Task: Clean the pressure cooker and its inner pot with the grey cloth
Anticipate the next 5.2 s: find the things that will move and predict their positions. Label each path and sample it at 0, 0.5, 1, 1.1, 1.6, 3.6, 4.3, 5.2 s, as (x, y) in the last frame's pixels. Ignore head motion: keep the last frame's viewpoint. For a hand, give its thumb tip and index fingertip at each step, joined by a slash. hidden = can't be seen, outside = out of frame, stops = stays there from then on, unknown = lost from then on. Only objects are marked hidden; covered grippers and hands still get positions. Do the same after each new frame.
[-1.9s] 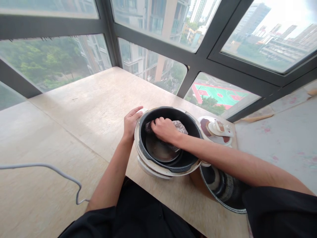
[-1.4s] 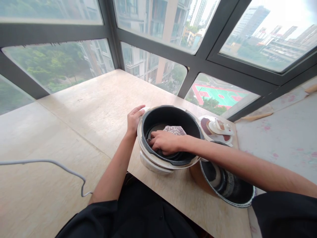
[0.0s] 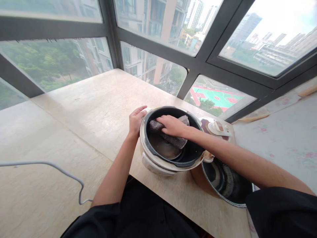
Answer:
grey cloth: (173, 136) (163, 141) (171, 135) (160, 146) (170, 133) (191, 148) (182, 135) (145, 150)
right hand: (162, 128)/(157, 124) (156, 130)/(156, 126) (169, 149)/(155, 155) (164, 145)/(150, 146) (163, 120)/(160, 114) (180, 148)/(176, 146) (171, 128)/(166, 126) (155, 152)/(143, 147)

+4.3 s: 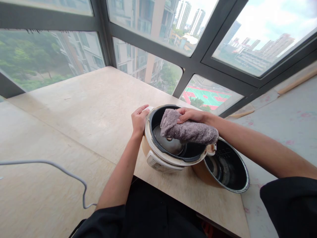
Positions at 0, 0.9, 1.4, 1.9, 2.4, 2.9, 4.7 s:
grey cloth: (187, 131) (157, 147) (143, 123) (170, 119) (190, 118) (201, 134) (160, 114)
white and yellow pressure cooker: (176, 139) (174, 139) (174, 140) (175, 141) (173, 140) (168, 138) (171, 140)
right hand: (177, 125)/(170, 124) (168, 149)/(154, 144) (146, 124)/(142, 124) (157, 106)/(152, 103) (187, 104)/(182, 101) (205, 120)/(199, 115) (165, 98)/(164, 91)

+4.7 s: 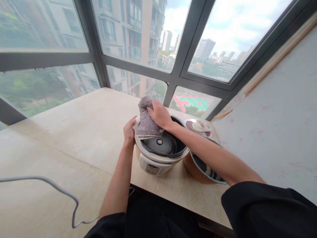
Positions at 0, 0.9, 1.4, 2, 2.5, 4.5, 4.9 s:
grey cloth: (148, 121) (158, 136) (158, 152) (176, 129) (160, 154) (251, 160) (224, 183)
left hand: (135, 120)/(137, 117) (136, 120)/(137, 117) (135, 120)/(136, 117) (134, 119)/(136, 117) (135, 120)/(137, 117) (130, 126)/(133, 126) (138, 152)/(132, 146)
right hand: (149, 107)/(149, 102) (154, 134)/(151, 129) (159, 151)/(149, 157) (174, 147)/(173, 151) (158, 151)/(153, 154) (267, 150)/(264, 147) (238, 177)/(235, 171)

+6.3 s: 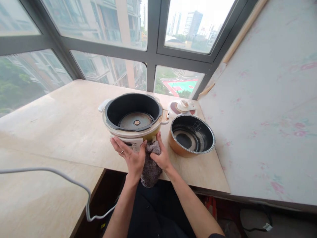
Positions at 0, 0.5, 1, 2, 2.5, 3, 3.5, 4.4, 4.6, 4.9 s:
grey cloth: (151, 165) (158, 159) (168, 166) (229, 151) (217, 146) (198, 136) (187, 130) (181, 132) (180, 128) (195, 125)
left hand: (146, 141)/(114, 135) (159, 167)/(145, 152) (169, 160)/(158, 145) (230, 177)/(223, 139) (224, 150)/(203, 129) (184, 136)/(177, 127) (178, 137)/(169, 123) (168, 130)/(174, 124) (179, 137)/(171, 123) (177, 139)/(169, 124)
right hand: (152, 154)/(157, 132) (159, 154)/(163, 137) (177, 172)/(179, 147) (226, 156)/(227, 144) (226, 139)/(219, 136) unknown

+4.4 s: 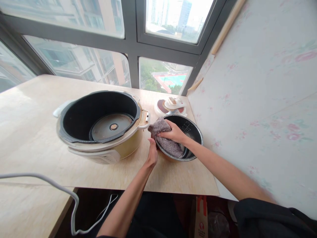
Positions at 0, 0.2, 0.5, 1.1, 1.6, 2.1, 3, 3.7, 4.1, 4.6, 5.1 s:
grey cloth: (166, 138) (166, 132) (183, 126) (210, 170) (174, 166) (173, 159) (184, 156) (180, 166) (179, 163) (173, 149) (182, 147)
black-lined inner pot: (179, 139) (178, 139) (178, 141) (176, 146) (182, 150) (181, 155) (183, 153) (185, 152) (186, 154) (183, 153) (181, 153)
left hand: (151, 136)/(159, 128) (165, 142)/(155, 126) (162, 145)/(154, 128) (160, 148)/(155, 130) (153, 140)/(157, 135) (158, 148)/(155, 138) (159, 149)/(155, 138) (163, 141)/(161, 135) (155, 135)/(159, 134) (157, 139)/(156, 136) (156, 140)/(157, 138)
right hand: (158, 135)/(158, 126) (159, 124)/(161, 117) (177, 119)/(178, 112) (197, 155)/(194, 150) (161, 149)/(161, 146) (158, 149)/(161, 145) (176, 145)/(175, 137) (175, 169)/(164, 167) (176, 168)/(165, 164) (163, 139)/(163, 136) (177, 133)/(183, 130)

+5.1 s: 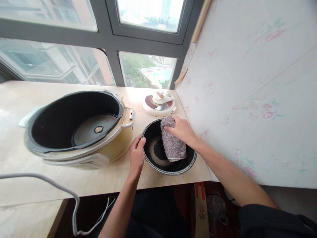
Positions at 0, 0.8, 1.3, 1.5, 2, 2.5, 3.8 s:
grey cloth: (172, 140) (166, 160) (165, 148) (169, 148) (164, 151) (159, 145) (157, 132)
left hand: (144, 138)/(146, 135) (143, 138)/(146, 135) (143, 138)/(147, 133) (143, 140)/(147, 134) (150, 142)/(148, 126) (146, 146)/(149, 128) (145, 145)/(146, 128)
right hand: (166, 127)/(172, 123) (154, 155)/(146, 146) (163, 131)/(163, 130) (168, 133)/(169, 131) (158, 157)/(155, 138) (155, 136)/(156, 132) (161, 130)/(157, 129)

